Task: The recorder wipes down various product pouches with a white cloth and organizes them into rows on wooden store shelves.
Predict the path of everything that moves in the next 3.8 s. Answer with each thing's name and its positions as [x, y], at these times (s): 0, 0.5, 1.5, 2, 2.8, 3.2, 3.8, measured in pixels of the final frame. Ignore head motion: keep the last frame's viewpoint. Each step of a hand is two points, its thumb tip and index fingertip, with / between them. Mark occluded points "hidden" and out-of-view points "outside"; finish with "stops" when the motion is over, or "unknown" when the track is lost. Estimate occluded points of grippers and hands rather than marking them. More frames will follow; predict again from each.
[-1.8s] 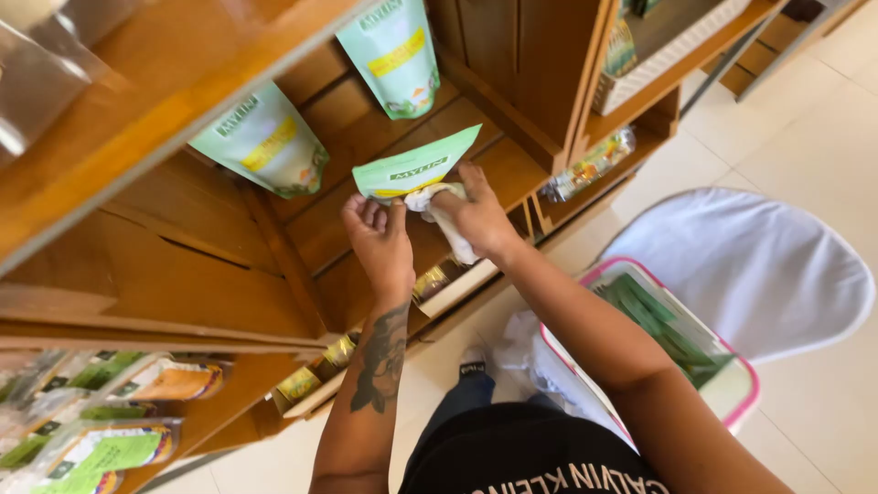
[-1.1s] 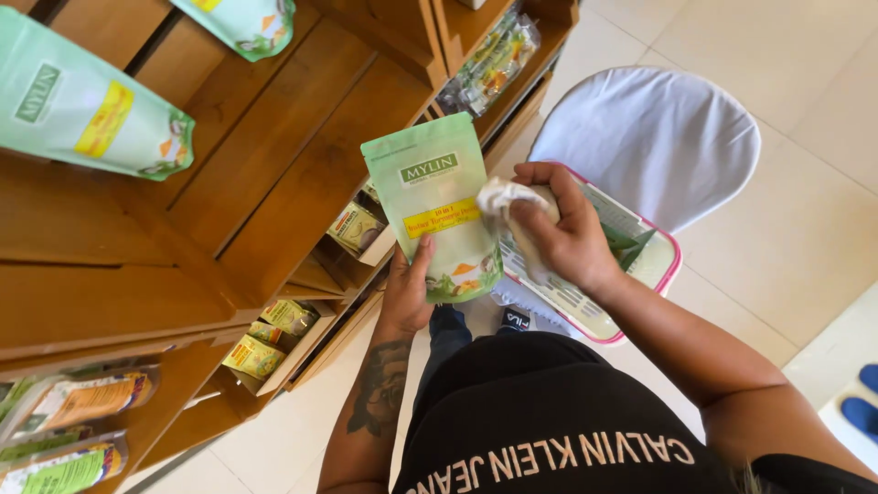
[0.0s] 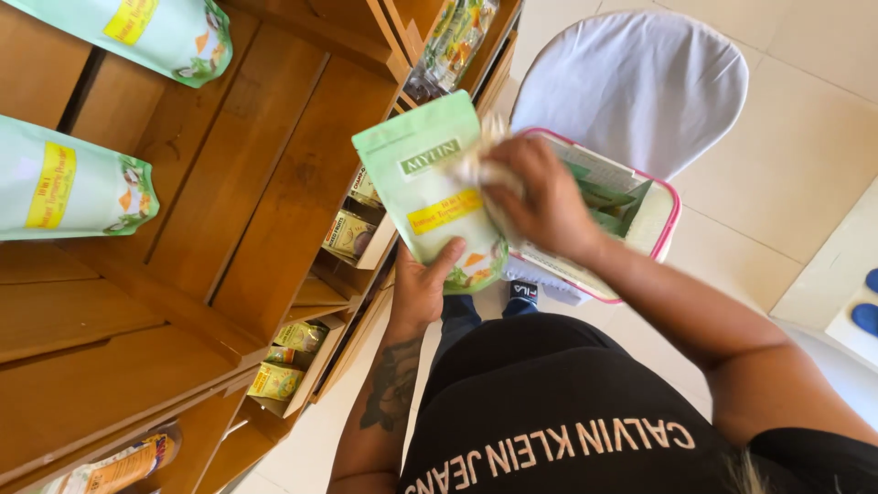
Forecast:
white cloth: [483, 162] [568, 260] [476, 211] [548, 204] [515, 217] [453, 303] outside
mint green Mylin pouch: [436, 196] [496, 189] [449, 192] [477, 220] [455, 248] [404, 341] [335, 493]
left hand: [469, 248]/[444, 219] [505, 231]/[485, 196] [427, 202]/[462, 188] [412, 209]/[460, 194] [446, 255]/[448, 238] [366, 343]/[370, 331] outside/[329, 478]
right hand: [485, 189]/[486, 157] [555, 205]/[534, 186] [474, 273]/[453, 245] [524, 187]/[527, 174] [483, 215]/[488, 196] [421, 301]/[414, 280] outside

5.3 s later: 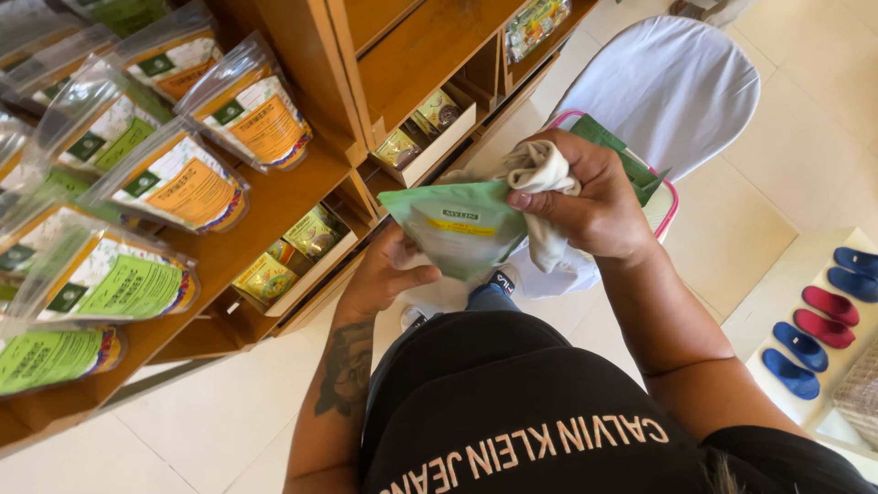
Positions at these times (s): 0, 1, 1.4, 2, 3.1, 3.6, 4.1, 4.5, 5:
white cloth: [540, 185] [450, 199] [453, 194] [512, 187] [412, 190] [468, 183] [475, 199] [471, 248] [481, 173]
mint green Mylin pouch: [460, 229] [402, 169] [386, 162] [429, 163] [384, 189] [373, 207] [389, 201] [345, 187] [402, 204]
left hand: [442, 276]/[434, 224] [399, 226]/[412, 206] [377, 220]/[393, 196] [410, 214]/[381, 183] [344, 244]/[408, 223] [338, 245]/[375, 213] [351, 222]/[368, 211] [308, 212]/[333, 200] [365, 218]/[388, 224]
right hand: [506, 205]/[509, 173] [460, 235]/[442, 208] [460, 234]/[450, 204] [480, 178]/[484, 177] [418, 265]/[399, 211] [455, 193]/[452, 174] [440, 175]/[446, 182] [437, 242]/[443, 236] [449, 155]/[458, 148]

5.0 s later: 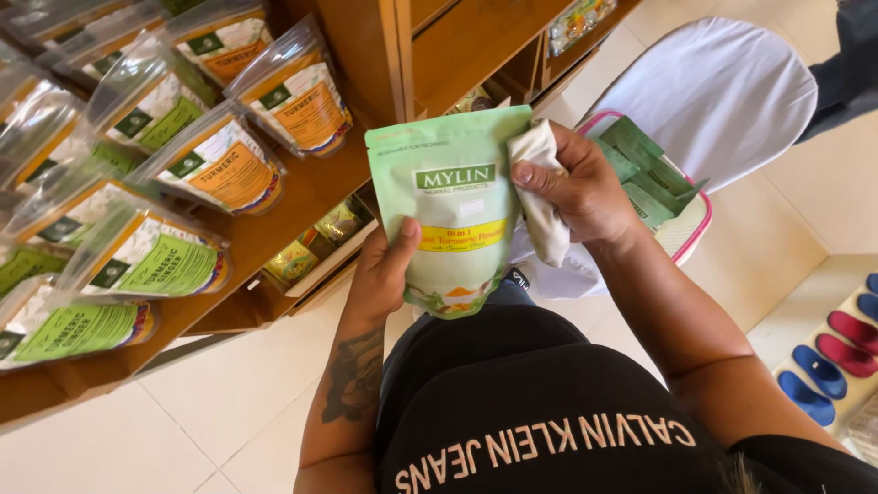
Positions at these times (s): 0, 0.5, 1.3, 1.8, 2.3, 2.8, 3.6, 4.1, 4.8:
white cloth: [539, 189] [540, 127] [638, 21] outside [548, 15] outside [683, 63] [683, 136] [639, 185]
mint green Mylin pouch: [451, 213] [472, 173] [603, 52] [601, 26] [534, 8] outside [671, 19] [680, 96] [637, 157]
left hand: [411, 222]/[433, 230] [487, 205]/[464, 186] [531, 82]/[536, 83] [550, 68]/[547, 58] [501, 70]/[506, 57] [467, 43]/[466, 32] [624, 61]/[631, 46] [646, 119]/[657, 111] [608, 169]/[618, 164]
right hand: [508, 167]/[518, 161] [505, 133]/[514, 120] [613, 43]/[611, 27] outside [549, 19]/[528, 13] outside [695, 74]/[682, 43] [682, 140]/[683, 126] [638, 191]/[640, 178]

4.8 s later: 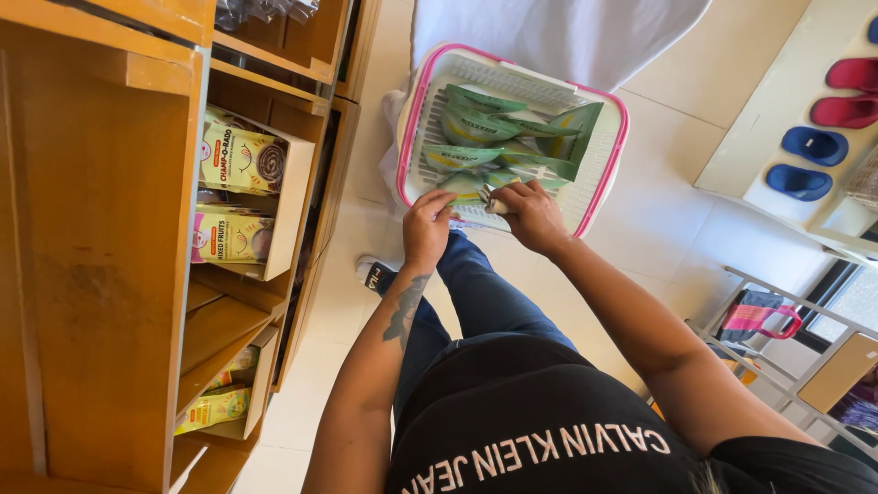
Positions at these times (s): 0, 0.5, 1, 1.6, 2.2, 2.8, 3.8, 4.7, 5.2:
white cloth: [497, 204] [520, 243] [444, 238] [142, 401] outside outside outside outside outside
mint green Mylin pouch: outside outside outside outside outside outside [59, 380] [242, 311] [247, 322]
left hand: [450, 208]/[457, 196] [450, 209]/[452, 195] [431, 241]/[415, 206] [134, 409]/[79, 383] outside outside [109, 441]/outside [273, 428]/[223, 398] [271, 441]/[221, 410]
right hand: [499, 211]/[492, 196] [501, 213]/[494, 202] [417, 222]/[419, 189] [99, 412]/[64, 384] outside outside outside [93, 458]/[36, 487] outside

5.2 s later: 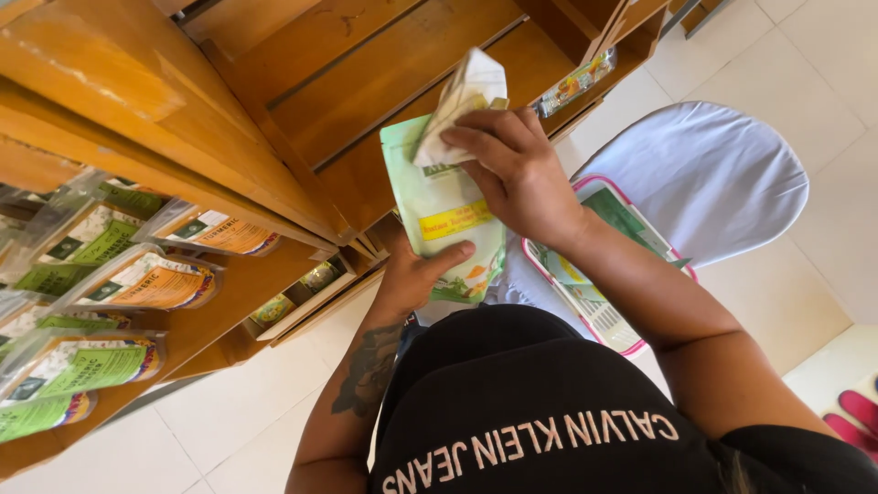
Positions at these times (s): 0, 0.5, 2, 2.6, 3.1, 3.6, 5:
white cloth: [464, 104] [448, 125] [503, 253] [436, 181] [504, 185] [525, 166] [463, 203]
mint green Mylin pouch: [450, 209] [416, 186] [441, 188] [424, 240] [458, 254] [465, 221] [437, 202]
left hand: [471, 261]/[453, 220] [402, 210]/[413, 206] [403, 201]/[401, 192] [412, 224]/[465, 213] [436, 238]/[485, 237] [462, 284]/[460, 244] [439, 237]/[442, 230]
right hand: [460, 159]/[444, 136] [465, 173]/[458, 163] [476, 220]/[488, 206] [451, 196]/[431, 178] [470, 183]/[474, 161] [493, 157]/[500, 140] [476, 254]/[465, 235]

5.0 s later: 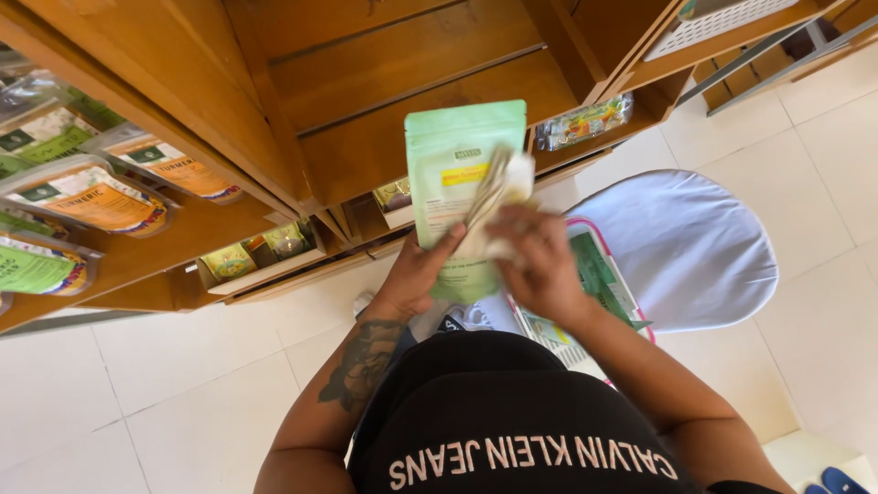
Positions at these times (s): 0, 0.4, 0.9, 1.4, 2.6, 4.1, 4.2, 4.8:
white cloth: [497, 199] [566, 200] [664, 248] [715, 366] [651, 397] [555, 112] [553, 102] [544, 94]
mint green Mylin pouch: [462, 195] [496, 221] [605, 250] [671, 349] [621, 385] hidden hidden hidden
left hand: [459, 229]/[463, 223] [477, 246]/[477, 235] [562, 232]/[571, 224] [642, 341]/[650, 339] [593, 392]/[599, 395] [503, 63]/[482, 35] [490, 58]/[467, 32] [505, 7]/outside
right hand: [496, 253]/[491, 232] [549, 176]/[564, 157] [645, 265]/[669, 238] [701, 378]/[716, 362] [651, 406]/[656, 390] [562, 89]/[579, 66] [558, 81]/[578, 58] [551, 79]/[571, 57]

